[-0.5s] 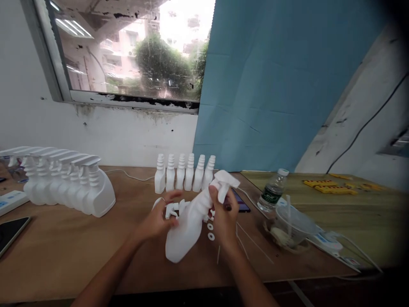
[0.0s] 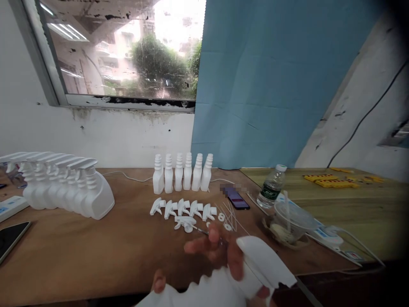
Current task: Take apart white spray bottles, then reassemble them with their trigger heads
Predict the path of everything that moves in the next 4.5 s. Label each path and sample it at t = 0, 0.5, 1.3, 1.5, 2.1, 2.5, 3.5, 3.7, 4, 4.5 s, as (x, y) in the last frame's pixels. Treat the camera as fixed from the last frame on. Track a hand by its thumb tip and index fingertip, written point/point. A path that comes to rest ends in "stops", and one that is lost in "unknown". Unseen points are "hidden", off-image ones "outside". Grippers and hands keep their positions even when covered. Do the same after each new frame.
thin metal pry tool: hidden (317, 197) (241, 199) (215, 214) (207, 210) (204, 218) (201, 218) (196, 223) (199, 225) (201, 228)
white plastic bottle: (158, 218) (142, 210) (145, 177) stops
white trigger spray head: (253, 178) (297, 174) (230, 186) (200, 201) (168, 206) (171, 212) (172, 223) (171, 220) (169, 217) (169, 217)

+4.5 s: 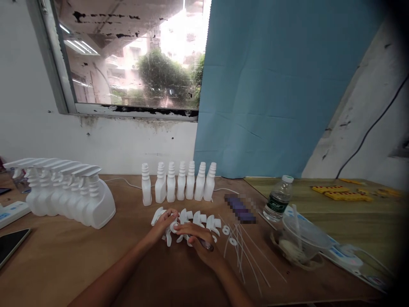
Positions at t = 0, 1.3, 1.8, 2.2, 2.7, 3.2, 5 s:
thin metal pry tool: (204, 244) (239, 222) (214, 219) (243, 232) (240, 275) (257, 279) (231, 262)
white trigger spray head: (171, 229) (146, 216) (143, 210) (138, 217) stops
white trigger spray head: (213, 224) (213, 224) (195, 217) stops
bunch of thin dip tubes: (246, 252) (246, 252) (246, 252) (242, 259) (239, 241) (245, 241) (246, 246)
left hand: (177, 212)/(176, 217) (149, 205)/(148, 209) (147, 203)/(145, 207) (166, 207)/(166, 210) (215, 240)/(213, 240) (233, 250)/(236, 239) (104, 213)/(86, 208)
right hand: (191, 238)/(177, 234) (225, 216)/(225, 227) (205, 214)/(203, 220) (235, 228)/(235, 233) (233, 261)/(225, 261) (264, 275)/(241, 264) (235, 263)/(215, 239)

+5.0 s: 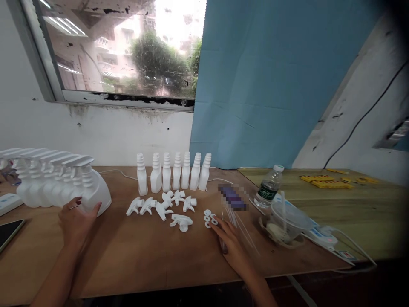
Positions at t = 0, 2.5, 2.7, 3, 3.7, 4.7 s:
thin metal pry tool: (222, 244) (284, 210) (268, 197) (245, 197) (236, 201) (222, 202)
white plastic bottle: (96, 194) (109, 164) (117, 170) (124, 174) (127, 175) (128, 177)
white trigger spray head: (82, 162) (263, 192) (254, 183) (236, 184) (224, 189) (213, 194)
left hand: (99, 203)/(80, 198) (108, 174)/(94, 171) (118, 177)/(107, 176) (125, 181)/(115, 180) (125, 182)/(117, 180) (180, 229)/(185, 218)
right hand: (225, 245)/(208, 224) (259, 199)/(254, 198) (244, 189)/(248, 193) (231, 189)/(235, 191) (223, 192)/(219, 188) (214, 198)/(213, 194)

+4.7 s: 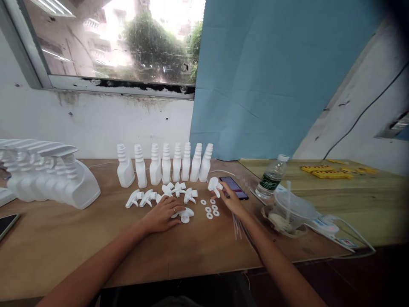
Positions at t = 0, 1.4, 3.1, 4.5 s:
thin metal pry tool: (225, 194) (231, 192) (238, 190) (191, 213)
white trigger spray head: (215, 185) (220, 184) (227, 180) (163, 206)
left hand: (182, 221)/(187, 210) (182, 185)/(186, 181) (216, 191)/(216, 189) (168, 191)/(167, 197)
right hand: (217, 189)/(215, 185) (223, 186)/(221, 183) (228, 184)/(227, 181) (181, 211)/(179, 209)

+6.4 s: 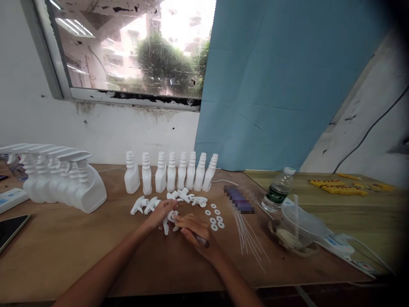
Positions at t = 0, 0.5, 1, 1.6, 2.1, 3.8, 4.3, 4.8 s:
thin metal pry tool: (199, 239) (241, 210) (242, 210) (239, 212) (229, 224) (273, 195) (256, 196) (243, 196)
white plastic bottle: (132, 175) (132, 175) (132, 175) (132, 175) (132, 175) (132, 175) (132, 175) (143, 174)
white plastic bottle: (91, 191) (91, 191) (91, 191) (100, 180) (183, 211) (107, 164) (122, 173) (134, 173)
white trigger spray head: (156, 210) (146, 197) (145, 224) stops
white trigger spray head: (79, 158) (79, 158) (79, 158) (93, 152) (222, 211) (257, 177) (245, 180) (234, 183)
right hand: (184, 229)/(175, 226) (228, 197)/(216, 202) (229, 197)/(217, 205) (229, 199)/(220, 204) (206, 212)/(211, 204) (258, 182)/(261, 194) unknown

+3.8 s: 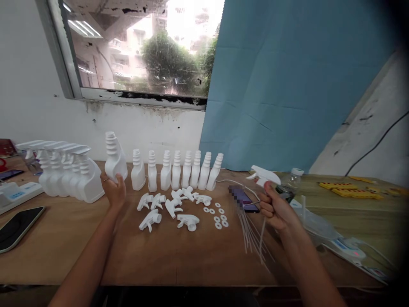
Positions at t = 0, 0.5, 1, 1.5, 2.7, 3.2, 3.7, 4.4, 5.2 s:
thin metal pry tool: (280, 195) (262, 196) (248, 196) (226, 207) (210, 218) (204, 220) (205, 227) (206, 227) (220, 218)
white plastic bottle: (152, 173) (152, 173) (159, 173) (172, 172) stops
white plastic bottle: (138, 172) (138, 172) (151, 172) (164, 171) stops
white plastic bottle: (116, 161) (129, 170) (141, 171) (144, 171) (152, 172) stops
white trigger spray head: (264, 177) (251, 180) (240, 182) (215, 192) (184, 206) (179, 205) (179, 210) (178, 210) (172, 203)
left hand: (119, 174)/(108, 168) (132, 178)/(128, 175) (142, 180)/(138, 177) (145, 180)/(141, 178) (182, 206)/(181, 195) (180, 200)/(176, 200) (182, 204)/(174, 205) (180, 202)/(178, 207) (177, 200)/(173, 201)

